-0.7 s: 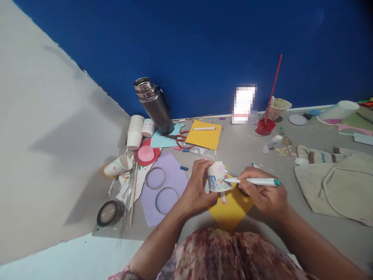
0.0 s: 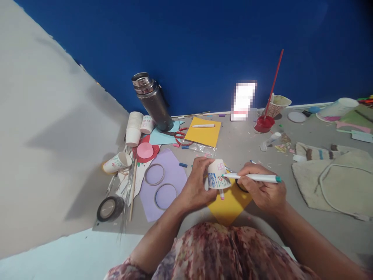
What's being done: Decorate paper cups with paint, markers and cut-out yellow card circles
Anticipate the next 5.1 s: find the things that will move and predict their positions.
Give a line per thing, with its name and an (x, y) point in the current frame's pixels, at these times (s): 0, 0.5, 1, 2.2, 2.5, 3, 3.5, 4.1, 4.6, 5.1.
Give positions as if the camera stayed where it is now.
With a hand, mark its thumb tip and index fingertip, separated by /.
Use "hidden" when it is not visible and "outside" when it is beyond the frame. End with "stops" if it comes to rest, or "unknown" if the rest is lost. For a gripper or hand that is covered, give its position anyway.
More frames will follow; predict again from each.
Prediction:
white paper cup with flower drawings: (218, 175) (218, 175) (219, 175) (217, 175) (215, 173) (215, 175) (218, 173) (214, 168) (205, 160) (212, 166)
white marker with teal end: (252, 177) (253, 177) (251, 177) (250, 180) (250, 181) (250, 185) (260, 179) (254, 165) (241, 168) (241, 163)
left hand: (215, 188)/(216, 163) (217, 189)/(217, 163) (217, 189)/(218, 163) (217, 190)/(217, 163) (216, 188)/(215, 162) (216, 189)/(216, 163) (215, 187)/(214, 160) (217, 183)/(208, 156) (207, 175)/(195, 151) (215, 188)/(206, 153)
right hand: (240, 176)/(237, 178) (241, 176)/(238, 179) (240, 176)/(237, 180) (239, 178)/(236, 184) (240, 181)/(237, 186) (237, 182)/(234, 187) (248, 176)/(243, 177) (240, 168)/(240, 157) (235, 170)/(229, 163) (226, 188)/(229, 156)

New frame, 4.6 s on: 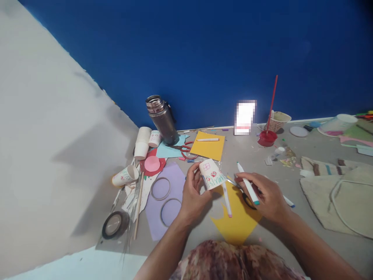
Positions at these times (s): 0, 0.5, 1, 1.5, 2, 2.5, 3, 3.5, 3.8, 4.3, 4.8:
white paper cup with flower drawings: (212, 174) (219, 181) (227, 187) (222, 186) (225, 186) (217, 182) (224, 186) (224, 185) (222, 192) (236, 149) (237, 152)
white marker with teal end: (248, 184) (248, 178) (252, 179) (248, 177) (245, 178) (259, 175) (248, 179) (243, 179) (240, 184) (280, 170) (269, 172)
left hand: (215, 189)/(202, 165) (224, 204)/(212, 168) (233, 215)/(219, 169) (221, 205)/(214, 168) (225, 210)/(217, 167) (219, 202)/(211, 166) (228, 208)/(218, 170) (221, 203)/(211, 166) (211, 207)/(220, 172) (225, 158)/(238, 144) (226, 172)/(235, 162)
right hand: (242, 185)/(235, 178) (234, 205)/(235, 171) (236, 203)/(238, 173) (233, 209)/(236, 171) (235, 201)/(234, 173) (240, 194)/(245, 167) (234, 204)/(237, 172) (233, 196)/(233, 172) (233, 205)/(231, 177) (261, 175)/(269, 159) (259, 175)/(258, 164)

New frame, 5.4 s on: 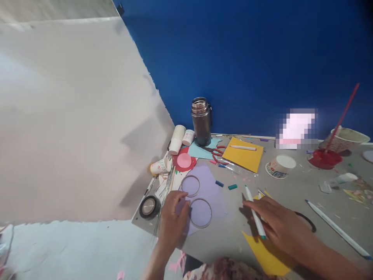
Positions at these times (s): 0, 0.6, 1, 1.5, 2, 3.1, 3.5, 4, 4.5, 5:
white marker with teal end: (255, 212) (221, 207) (222, 202) stops
pink card circle: (184, 160) (184, 160) (188, 159) (248, 194) (249, 199) (243, 191) (248, 187) (249, 186) stops
small glue bottle with white tip: (342, 180) (342, 180) (342, 180) (342, 180) (342, 180) (296, 187) (277, 189) (254, 191) (258, 190) (257, 189)
left hand: (188, 201)/(189, 196) (178, 160)/(179, 156) (184, 152)/(186, 154) (239, 190)/(239, 187) (238, 175)/(251, 178) (237, 176)/(247, 177) (245, 175)/(248, 175) (245, 180)/(247, 174) (248, 183)/(253, 180) (244, 182)/(251, 178)
right hand: (261, 214)/(242, 205) (226, 211)/(217, 207) (229, 212)/(223, 208) (260, 191)/(257, 194) (279, 197)/(274, 202) unknown

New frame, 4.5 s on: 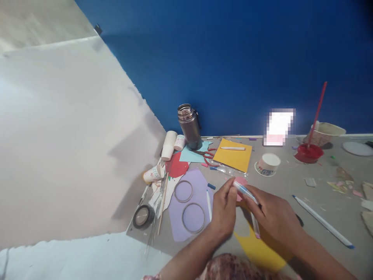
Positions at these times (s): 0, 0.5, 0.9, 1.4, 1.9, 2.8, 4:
left hand: (234, 186)/(241, 182) (231, 186)/(239, 181) (230, 185)/(235, 186) (229, 188)/(235, 186) (226, 188)/(232, 189) (228, 192)/(234, 183) (229, 190)/(233, 185)

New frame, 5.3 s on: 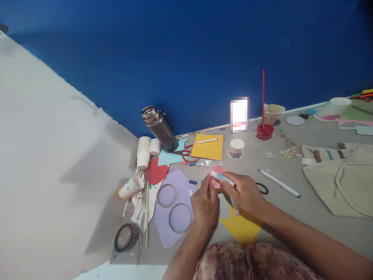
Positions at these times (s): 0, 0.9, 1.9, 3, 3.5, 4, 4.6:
left hand: (209, 185)/(211, 175) (207, 185)/(213, 186) (207, 185)/(211, 180) (209, 185)/(214, 181) (205, 183)/(211, 186) (206, 183)/(211, 180) (205, 183)/(212, 186)
right hand: (220, 179)/(217, 181) (219, 181)/(217, 184) (219, 181)/(216, 188) (220, 177)/(229, 191) (218, 182)/(215, 190) (219, 179)/(218, 190) (217, 180)/(222, 193)

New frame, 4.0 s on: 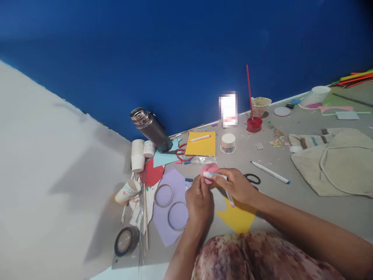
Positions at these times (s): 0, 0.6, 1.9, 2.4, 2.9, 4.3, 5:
pink card circle: (209, 173) (209, 175) (210, 174) (209, 174) (209, 175) (227, 136) (228, 139)
small glue bottle with white tip: (214, 177) (212, 178) (212, 176) (211, 177) (219, 168) (242, 124) (241, 128)
left hand: (200, 179)/(206, 176) (199, 179)/(206, 182) (200, 181)/(205, 174) (201, 182)/(206, 178) (200, 180)/(206, 178) (221, 131)/(218, 131) (222, 135)/(218, 134)
right hand: (212, 175)/(212, 185) (210, 176)/(216, 188) (212, 173)/(223, 185) (212, 176)/(222, 187) (221, 166)/(222, 175) (230, 130)/(236, 129) (229, 132)/(235, 134)

